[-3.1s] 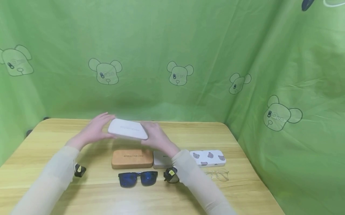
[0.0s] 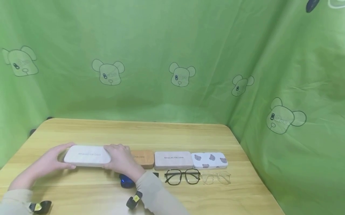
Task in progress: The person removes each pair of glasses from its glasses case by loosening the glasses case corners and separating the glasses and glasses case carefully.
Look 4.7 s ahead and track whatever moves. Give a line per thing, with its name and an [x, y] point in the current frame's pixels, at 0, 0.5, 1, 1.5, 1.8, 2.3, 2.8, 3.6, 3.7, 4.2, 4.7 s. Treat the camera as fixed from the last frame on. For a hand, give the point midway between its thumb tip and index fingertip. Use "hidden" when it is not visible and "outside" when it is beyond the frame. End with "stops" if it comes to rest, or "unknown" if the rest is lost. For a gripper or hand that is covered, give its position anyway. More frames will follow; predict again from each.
left hand: [86, 154] [87, 157] [88, 160] [87, 158] [83, 154] [76, 146] [83, 156] [87, 159] stops
right hand: [112, 155] [112, 157] [113, 159] [113, 158] [112, 156] [103, 154] [98, 159] [102, 160] [102, 160] [102, 160] [101, 157]

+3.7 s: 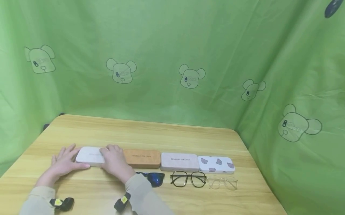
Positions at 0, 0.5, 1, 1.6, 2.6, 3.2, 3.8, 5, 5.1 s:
white glasses case: [95, 156] [95, 156] [95, 155] [96, 152] [96, 147] [98, 146] [98, 146] [91, 143] [91, 143]
right hand: [110, 157] [110, 156] [109, 153] [110, 149] [111, 145] [115, 140] [115, 137] [100, 149] [101, 149]

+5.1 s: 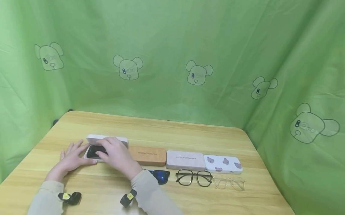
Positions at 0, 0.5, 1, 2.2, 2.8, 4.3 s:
white glasses case: [98, 140] [101, 140] [104, 140] [105, 140] [105, 138] [106, 143]
right hand: [107, 146] [111, 149] [113, 151] [112, 151] [111, 150] [112, 157]

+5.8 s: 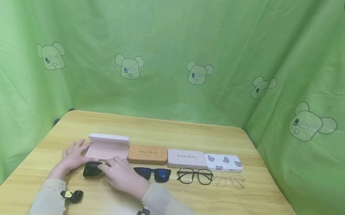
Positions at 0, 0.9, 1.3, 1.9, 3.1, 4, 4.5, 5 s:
black thick-framed sunglasses: [97, 169] [98, 171] [99, 171] [99, 171] [108, 171] stops
right hand: [112, 169] [113, 170] [114, 170] [114, 171] [116, 161] [125, 143] [123, 134] [121, 130]

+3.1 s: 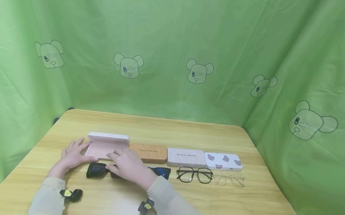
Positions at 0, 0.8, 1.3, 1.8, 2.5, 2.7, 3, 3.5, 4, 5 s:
right hand: [116, 160] [125, 143] [123, 133] [121, 129] [121, 132] [121, 132] [120, 133] [118, 135] [116, 138] [115, 141]

